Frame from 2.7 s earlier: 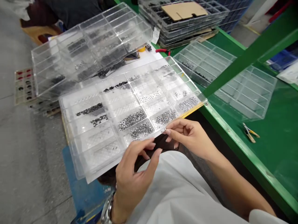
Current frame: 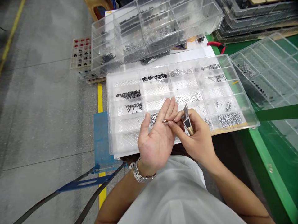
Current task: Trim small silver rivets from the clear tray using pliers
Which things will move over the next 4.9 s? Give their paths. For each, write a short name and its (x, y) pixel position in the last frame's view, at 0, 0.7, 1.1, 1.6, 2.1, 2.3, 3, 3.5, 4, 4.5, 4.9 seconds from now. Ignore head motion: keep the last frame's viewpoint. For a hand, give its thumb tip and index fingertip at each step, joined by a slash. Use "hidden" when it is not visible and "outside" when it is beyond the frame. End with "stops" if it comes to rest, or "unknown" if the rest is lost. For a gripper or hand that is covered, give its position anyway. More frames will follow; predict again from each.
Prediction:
small yellow-handled cutting pliers: (187, 121) (189, 122) (198, 119) (194, 120) (190, 120) (189, 121) (190, 135) (194, 125) (188, 121) stops
small silver rivet pieces: (165, 122) (170, 122) (177, 117) (176, 118) (173, 119) (174, 119) (175, 115) (186, 109) stops
left hand: (148, 110)/(172, 97) (155, 108)/(181, 100) (173, 121)/(174, 109) (175, 125)/(177, 119) (173, 124)/(175, 122) (173, 125)/(175, 123) (175, 115)/(175, 117) (187, 108)/(184, 111) (187, 109)/(185, 111) (185, 111)/(187, 112) (185, 111)/(188, 112)
right hand: (171, 123)/(177, 123) (172, 124)/(177, 121) (181, 120)/(185, 117) (180, 121)/(183, 116) (178, 121)/(179, 117) (177, 122)/(178, 118) (195, 129)/(182, 136) (200, 119)/(186, 126) (194, 119)/(187, 131) (194, 120)/(189, 133) (194, 120)/(186, 132)

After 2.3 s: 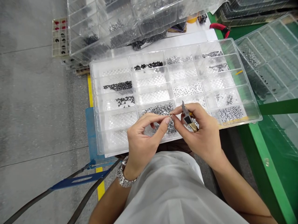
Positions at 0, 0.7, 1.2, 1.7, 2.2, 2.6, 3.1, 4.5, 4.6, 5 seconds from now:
small yellow-handled cutting pliers: (188, 118) (189, 132) (195, 119) (190, 115) (188, 115) (188, 116) (187, 117) (190, 115) stops
small silver rivet pieces: (170, 115) (172, 110) (184, 103) (184, 104) stops
left hand: (169, 121)/(171, 119) (171, 110)/(172, 112) (185, 102)/(182, 106) (186, 103)/(183, 106) (183, 105)/(186, 106) stops
right hand: (174, 118)/(175, 114) (194, 126)/(180, 134) (200, 114)/(184, 122) (193, 115)/(185, 128) (193, 116)/(187, 131) (193, 116)/(183, 129) (192, 117)/(182, 126) (195, 114)/(187, 128) stops

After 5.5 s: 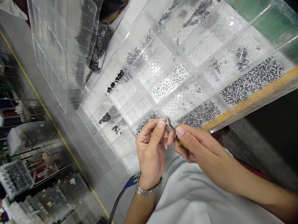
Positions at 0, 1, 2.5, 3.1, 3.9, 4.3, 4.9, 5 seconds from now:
small yellow-handled cutting pliers: (175, 133) (176, 132) (163, 147) (141, 174) (142, 182) (137, 182) (138, 180) (139, 177)
small silver rivet pieces: (165, 120) (167, 121) (145, 151) (131, 179) (129, 183) stops
left hand: (164, 122)/(166, 122) (165, 123)/(169, 123) (143, 153)/(149, 156) (126, 183)/(136, 181) (122, 190)/(131, 191) (124, 188)/(134, 190) (128, 185)/(134, 189) (126, 186)/(132, 190)
right hand: (179, 129)/(175, 150) (178, 131)/(175, 149) (147, 154)/(145, 151) (128, 180)/(136, 174) (131, 185)/(136, 175) (127, 184)/(132, 178) (129, 180)/(132, 181) (131, 179)/(134, 180)

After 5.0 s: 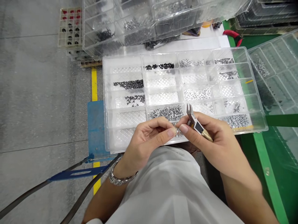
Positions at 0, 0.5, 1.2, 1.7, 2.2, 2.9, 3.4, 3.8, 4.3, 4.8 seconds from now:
small yellow-handled cutting pliers: (197, 125) (194, 125) (195, 118) (190, 94) (180, 77) (182, 99) (180, 119) (181, 117) (182, 118) (185, 123)
small silver rivet pieces: (177, 129) (175, 129) (169, 128) (146, 114) (144, 115) (149, 111) (160, 114) (162, 116) (163, 116) (163, 118)
left hand: (176, 130)/(176, 137) (174, 131)/(174, 138) (167, 129)/(166, 135) (143, 116)/(145, 117) (143, 115)/(144, 118) (149, 114)/(150, 114) (156, 116)/(157, 115) (159, 120)/(160, 117) (161, 122)/(162, 119) (162, 122)/(163, 120)
right hand: (181, 128)/(179, 131) (177, 126)/(177, 130) (179, 119)/(178, 123) (181, 94)/(181, 97) (174, 80)/(172, 80) (168, 100)/(167, 100) (164, 119)/(163, 118) (165, 117)/(165, 119) (166, 118)/(167, 120) (171, 120)/(169, 114)

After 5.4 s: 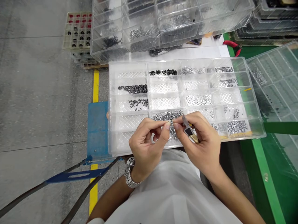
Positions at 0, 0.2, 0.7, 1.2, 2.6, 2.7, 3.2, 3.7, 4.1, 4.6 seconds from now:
small yellow-handled cutting pliers: (188, 130) (189, 129) (187, 127) (187, 125) (189, 128) (188, 128) (191, 127) (193, 125) (195, 121) (195, 122)
small silver rivet pieces: (171, 123) (172, 122) (171, 121) (170, 120) (173, 121) (172, 121) (175, 120) (176, 120) stops
left hand: (169, 126)/(170, 125) (170, 126)/(171, 125) (170, 124)/(170, 124) (169, 124)/(170, 123) (171, 124)/(172, 124) (172, 124)/(172, 124) (174, 123)/(174, 123) (175, 123)/(175, 123) (176, 124)/(177, 124) (178, 123)/(178, 124)
right hand: (176, 128)/(176, 123) (177, 126)/(176, 122) (176, 125)/(175, 121) (175, 123)/(175, 121) (177, 124)/(176, 121) (177, 124)/(176, 121) (179, 124)/(179, 122) (180, 123)/(180, 122) stops

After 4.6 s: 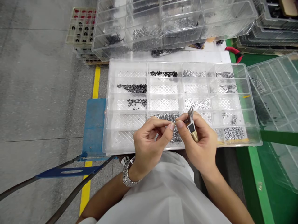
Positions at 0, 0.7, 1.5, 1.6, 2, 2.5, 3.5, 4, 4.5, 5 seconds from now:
small yellow-handled cutting pliers: (192, 126) (191, 129) (185, 108) (184, 106) (187, 104) (191, 126) (225, 127) (207, 134) (217, 136) (237, 142)
small silver rivet pieces: (175, 123) (174, 124) (154, 122) (154, 122) (154, 122) (167, 128) (184, 129) (177, 128) (174, 124) hidden
left hand: (174, 127)/(174, 127) (173, 125)/(174, 126) (153, 125)/(154, 124) (152, 125)/(154, 125) (152, 125)/(154, 125) (164, 130)/(166, 132) (184, 131)/(185, 129) (177, 128)/(179, 129) (174, 126)/(177, 125) (185, 128)/(198, 129)
right hand: (178, 124)/(178, 124) (177, 127)/(177, 126) (178, 107)/(177, 105) (177, 106)/(175, 104) (179, 104)/(178, 101) (174, 132)/(181, 129) (214, 124)/(215, 123) (199, 137)/(203, 134) (207, 135)/(208, 135) (211, 143)/(218, 141)

